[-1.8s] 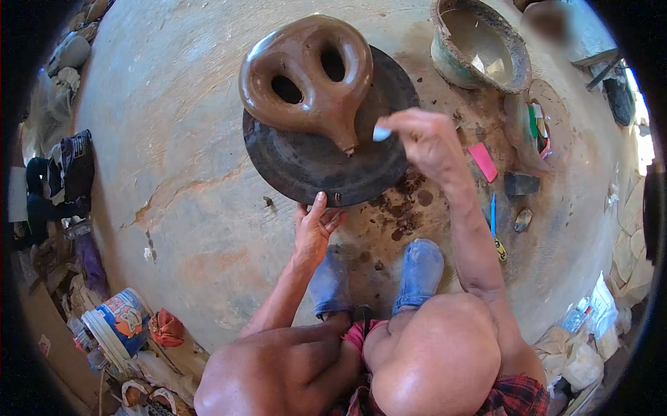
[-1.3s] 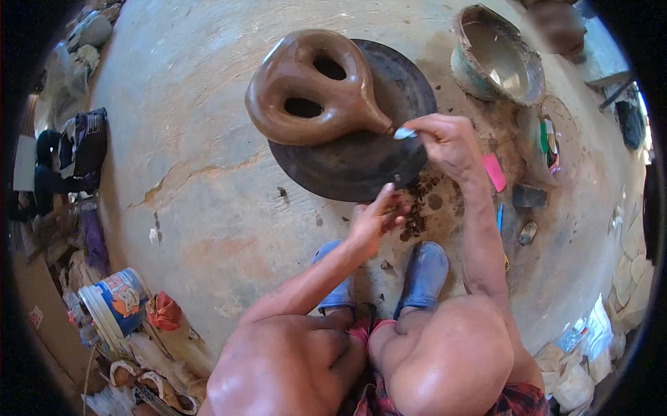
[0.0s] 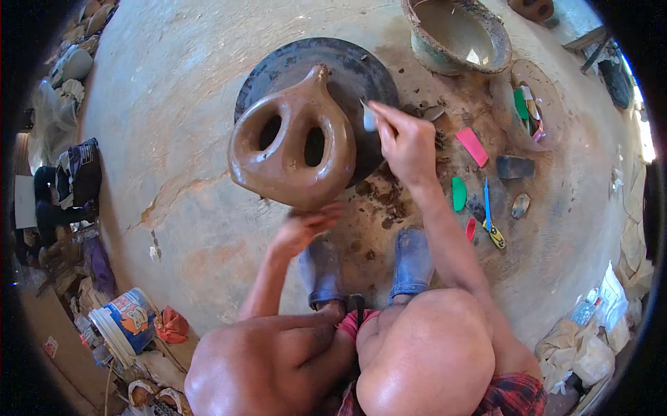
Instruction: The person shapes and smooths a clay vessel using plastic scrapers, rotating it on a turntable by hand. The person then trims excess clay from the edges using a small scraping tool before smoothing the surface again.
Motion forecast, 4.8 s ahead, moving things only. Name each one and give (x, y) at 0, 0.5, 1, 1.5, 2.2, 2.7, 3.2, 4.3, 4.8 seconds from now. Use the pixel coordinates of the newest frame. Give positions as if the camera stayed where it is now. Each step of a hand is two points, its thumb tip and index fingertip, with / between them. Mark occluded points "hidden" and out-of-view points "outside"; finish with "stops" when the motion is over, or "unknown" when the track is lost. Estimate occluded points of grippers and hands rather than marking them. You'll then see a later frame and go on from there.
brown clay vessel with two holes: (293, 144) (293, 146) (316, 147) (330, 144) (348, 119) (350, 127) stops
white half-moon plastic scraper: (369, 118) (337, 114) (369, 192) (395, 146) (377, 174) (438, 194) stops
blue craft knife: (487, 204) (487, 204) (487, 204) (487, 204) (487, 204) (488, 196) (443, 154) (413, 142) (405, 152)
left hand: (320, 208)/(325, 199) (236, 123)/(255, 128) (250, 164)/(263, 157) (266, 179)/(279, 172) (318, 182)/(336, 180) (276, 171)/(285, 172) (274, 169)/(280, 168) (262, 164)/(269, 163) (262, 163)/(269, 163)
right hand: (380, 121)/(371, 105) (354, 116)/(341, 109) (391, 198)/(381, 185) (418, 155)/(408, 142) (400, 187)/(389, 177) (486, 203)/(493, 196) (446, 168)/(449, 154) (423, 159)/(420, 154) (413, 168)/(413, 166)

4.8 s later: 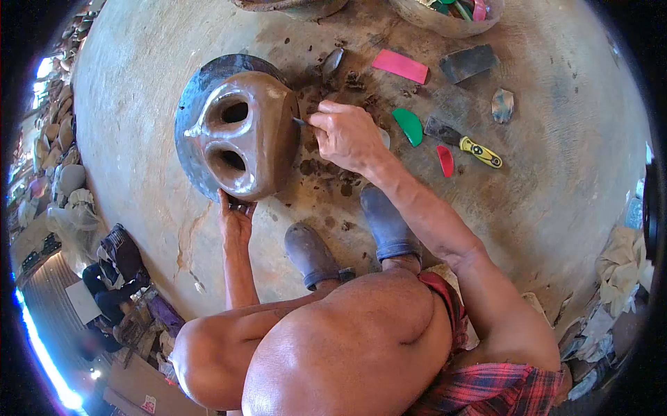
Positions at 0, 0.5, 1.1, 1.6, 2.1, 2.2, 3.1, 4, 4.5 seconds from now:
blue craft knife: (302, 123) (300, 138) (299, 160) (299, 152) (296, 168) (296, 169) (300, 118) (292, 138) (286, 151)
right hand: (317, 134)/(320, 130) (320, 147)/(316, 144) (317, 171)/(314, 167) (315, 163)/(316, 158) (312, 177)/(307, 172) (312, 179)/(307, 175) (306, 120)/(312, 125) (302, 147)/(309, 146) (301, 162)/(307, 161)

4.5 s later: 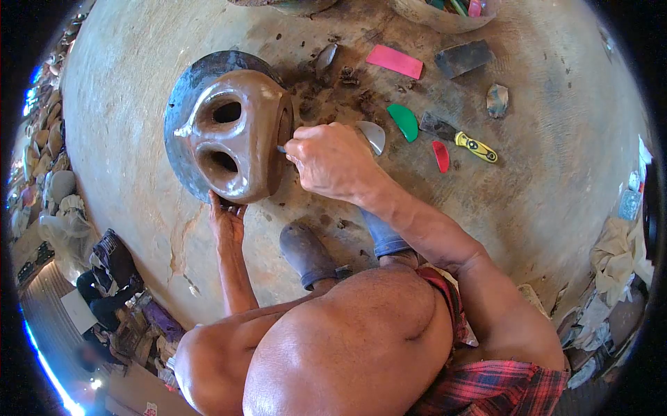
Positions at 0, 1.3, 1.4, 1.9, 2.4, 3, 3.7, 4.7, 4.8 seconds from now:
blue craft knife: (282, 149) (285, 169) (285, 169) (289, 168) (297, 145) (293, 130) (304, 130) (307, 117) (301, 116)
strip of brown clay: hidden hidden hidden hidden (283, 115) (284, 111) (284, 120) (343, 45) (343, 45)
right hand: (296, 160)/(302, 159) (300, 185)/(301, 178) (299, 182)/(301, 177) (305, 186)/(302, 173) (311, 167)/(305, 149) (317, 153)/(293, 126) (290, 144)/(297, 128) (285, 132)/(304, 129) (283, 130)/(302, 127)

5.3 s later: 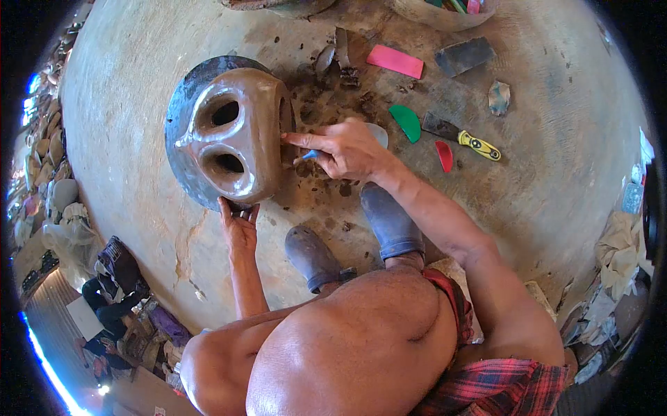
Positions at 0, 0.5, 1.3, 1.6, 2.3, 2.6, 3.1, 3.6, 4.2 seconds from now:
brown clay vessel with two holes: (236, 136) (236, 136) (238, 145) (226, 159) (229, 161) (226, 163) (155, 160) (180, 154) (186, 151)
blue craft knife: (310, 155) (353, 136) (421, 112) (437, 98) stops
left hand: (218, 200)/(225, 191) (217, 200)/(224, 191) (208, 201)/(208, 199) (200, 195)/(191, 199) (221, 185)/(195, 180) (216, 189)/(190, 182) (157, 195)/(122, 197) (174, 195)/(139, 200) (182, 200)/(135, 207)
right hand: (318, 150)/(290, 134) (312, 159)/(280, 143) (391, 119)/(399, 97) (258, 94)/(272, 55) (239, 135)/(240, 102) (236, 142)/(234, 104) (174, 139)/(153, 104) (204, 135)/(181, 103) (219, 110)/(222, 79)

